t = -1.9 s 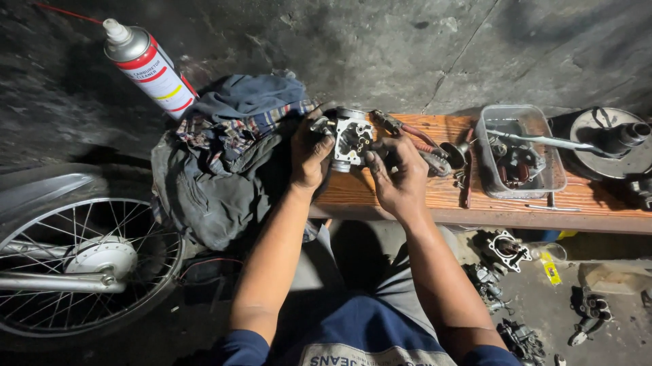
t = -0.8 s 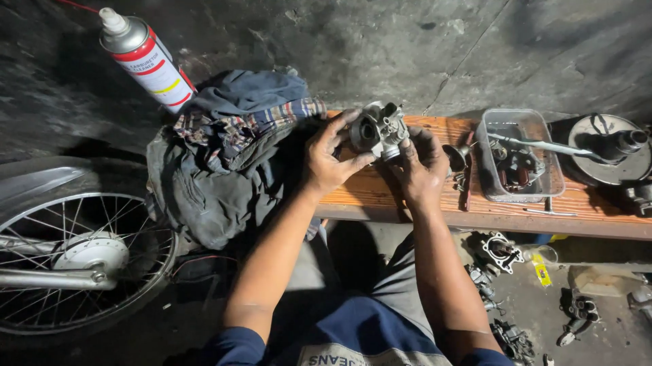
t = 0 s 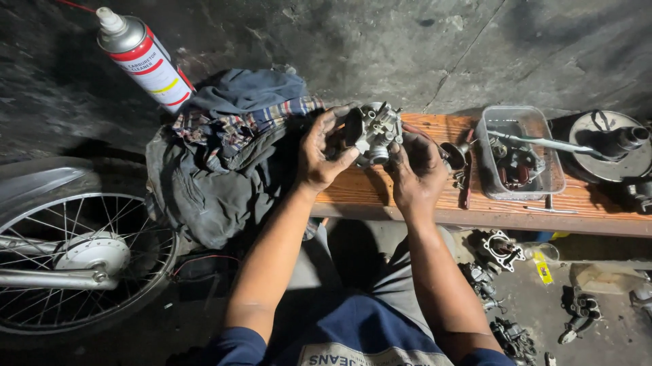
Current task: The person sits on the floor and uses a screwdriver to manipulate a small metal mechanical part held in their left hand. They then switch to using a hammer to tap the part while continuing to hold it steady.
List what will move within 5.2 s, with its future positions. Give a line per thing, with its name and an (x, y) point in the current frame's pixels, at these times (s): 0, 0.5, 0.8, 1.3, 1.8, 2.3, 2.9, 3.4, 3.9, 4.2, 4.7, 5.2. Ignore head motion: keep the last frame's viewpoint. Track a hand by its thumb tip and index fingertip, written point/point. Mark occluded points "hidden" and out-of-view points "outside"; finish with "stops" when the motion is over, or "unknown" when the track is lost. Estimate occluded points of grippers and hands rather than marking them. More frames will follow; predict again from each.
metal carburetor body: (374, 132) (368, 135) (367, 139) (362, 142) (366, 146) (366, 142) (368, 144) (367, 144) (372, 144) (366, 150) (365, 155) (365, 159)
screwdriver with red and black handle: (430, 159) (430, 159) (430, 159) (430, 159) (430, 159) (430, 159) (430, 159) (421, 159) (435, 162) (448, 162) (443, 159) (432, 157)
left hand: (357, 150)/(344, 109) (350, 154)/(345, 118) (347, 162)/(339, 122) (357, 159)/(348, 118) (370, 167)/(370, 124) (372, 164)/(364, 127) (376, 167)/(368, 130) (373, 167)/(365, 132) (378, 163)/(373, 132) (380, 167)/(367, 128) (377, 175)/(370, 136) (372, 181)/(371, 141)
right hand: (396, 139)/(408, 134) (385, 155)/(399, 146) (379, 166)/(394, 159) (372, 168)/(384, 166) (375, 170)/(387, 168) (396, 167)/(400, 159) (441, 185)/(454, 165) (427, 182)/(452, 176) (458, 174)/(478, 171) (482, 178)/(502, 175) (482, 176)/(510, 157) (472, 167)/(500, 151)

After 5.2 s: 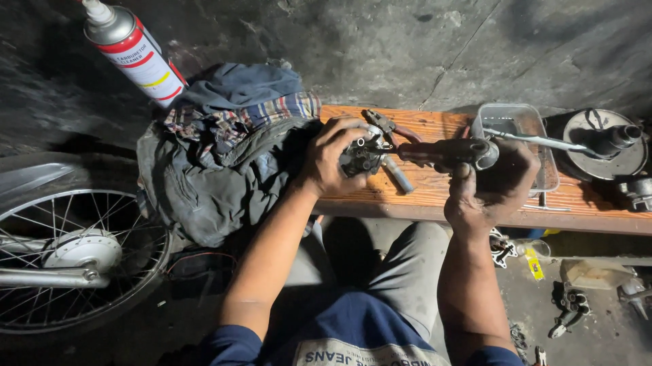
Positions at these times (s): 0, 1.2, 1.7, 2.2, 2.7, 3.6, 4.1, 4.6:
metal carburetor body: (363, 155) (371, 151) (376, 144) (377, 141) (374, 148) (375, 145) (374, 148) (372, 149)
screwdriver with red and black handle: (436, 153) (433, 129) (448, 116) (448, 108) (434, 104) (447, 120) (446, 119) (443, 125)
left hand: (370, 177)/(369, 137) (386, 172)/(386, 126) (392, 158)/(387, 126) (390, 163)/(385, 124) (385, 167)/(384, 124) (386, 172)/(379, 136) stops
right hand: (472, 163)/(500, 147) (511, 108)/(492, 95) (518, 106)/(495, 109) (507, 107)/(496, 105) (504, 106)/(480, 107) (519, 110)/(496, 96) (487, 118)/(507, 81) (479, 125)/(508, 91)

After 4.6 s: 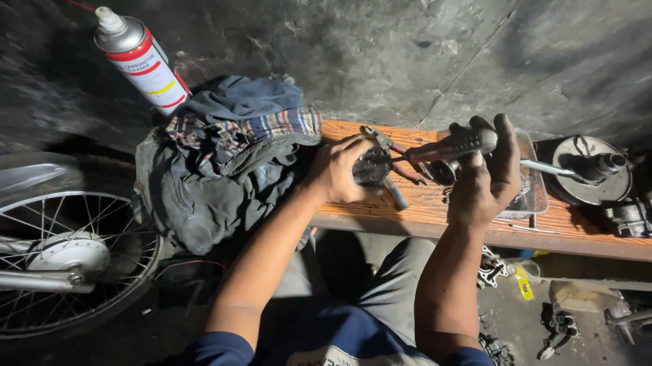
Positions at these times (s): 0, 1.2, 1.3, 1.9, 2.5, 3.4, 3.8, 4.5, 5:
left hand: (385, 190)/(380, 156) (388, 195)/(384, 153) (389, 197)/(384, 150) (383, 194)/(380, 158) (367, 166)/(379, 149) (368, 160)/(381, 149) stops
right hand: (474, 150)/(502, 119) (464, 157)/(496, 128) (462, 154)/(495, 129) (473, 155)/(510, 125) (475, 159)/(506, 128) (476, 156)/(515, 128) stops

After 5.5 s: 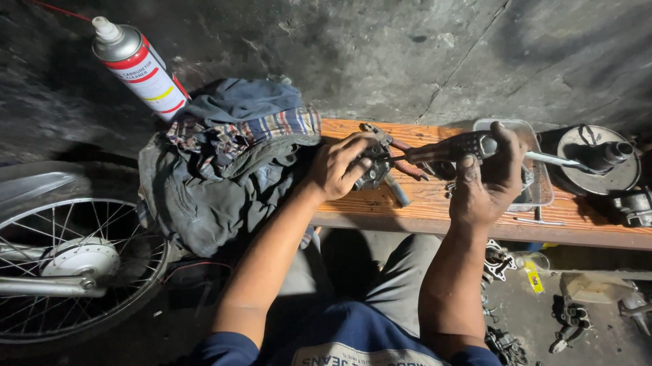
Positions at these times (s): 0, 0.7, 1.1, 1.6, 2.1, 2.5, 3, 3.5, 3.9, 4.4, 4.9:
metal carburetor body: (372, 167) (372, 166) (373, 166) (375, 170) (371, 170) (373, 168) (376, 172) (379, 176) stops
screwdriver with red and black handle: (442, 149) (445, 148) (443, 150) (448, 160) (449, 163) (492, 169) (487, 172) (465, 186) (465, 189) (457, 208) (455, 208)
left hand: (369, 158)/(382, 144) (369, 160)/(379, 144) (374, 164)/(381, 147) (375, 174)/(379, 159) (379, 160)/(385, 153) (385, 163)/(386, 152) (400, 165)/(391, 160) (402, 167)/(390, 164) stops
right hand: (470, 158)/(501, 129) (477, 157)/(508, 124) (471, 154)/(509, 123) (476, 159)/(513, 130) (477, 170)/(514, 143) (528, 181)/(568, 157) (519, 182)/(552, 161) (484, 201)/(523, 177) (485, 205)/(519, 186) (467, 229)/(501, 218) (463, 229)/(497, 216)

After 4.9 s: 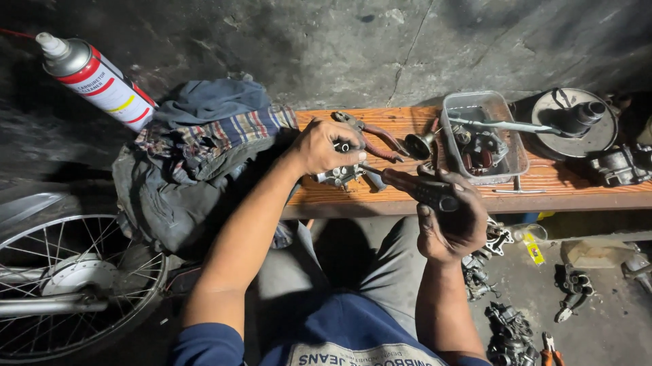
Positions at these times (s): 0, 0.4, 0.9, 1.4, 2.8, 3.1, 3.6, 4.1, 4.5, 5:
metal carburetor body: (342, 167) (342, 166) (341, 161) (342, 155) (337, 156) stops
screwdriver with red and black handle: (412, 186) (412, 183) (412, 156) (416, 142) (406, 134) (401, 137) (405, 135) stops
left hand: (367, 156)/(358, 153) (368, 155)/(359, 154) (368, 148)/(356, 147) (360, 139)/(350, 140) (356, 138)/(351, 137) stops
right hand: (420, 206)/(453, 190) (424, 201)/(456, 184) (422, 158)/(452, 140) (486, 118)/(455, 124) (433, 114)/(441, 101) (427, 125)/(442, 109) (423, 116)/(441, 106) (425, 128)/(445, 111) (426, 119)/(438, 105) (418, 123)/(439, 105)

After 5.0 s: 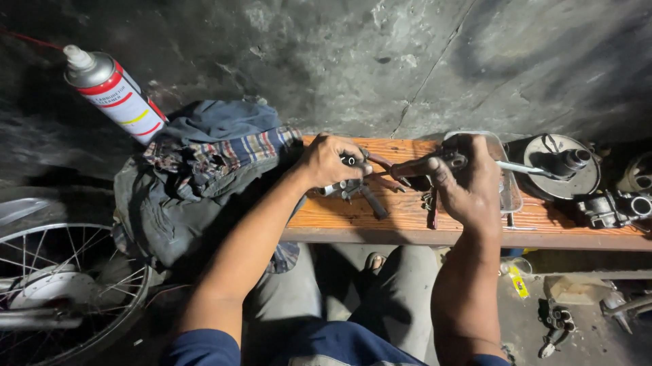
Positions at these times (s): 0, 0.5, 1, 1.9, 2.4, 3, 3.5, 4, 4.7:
right hand: (430, 161)/(449, 145) (427, 169)/(456, 143) (423, 166)/(453, 147) (433, 156)/(454, 146) (428, 158)/(455, 148) (432, 168)/(454, 152) (431, 164)/(456, 147) (429, 159)/(455, 146) (418, 167)/(447, 147)

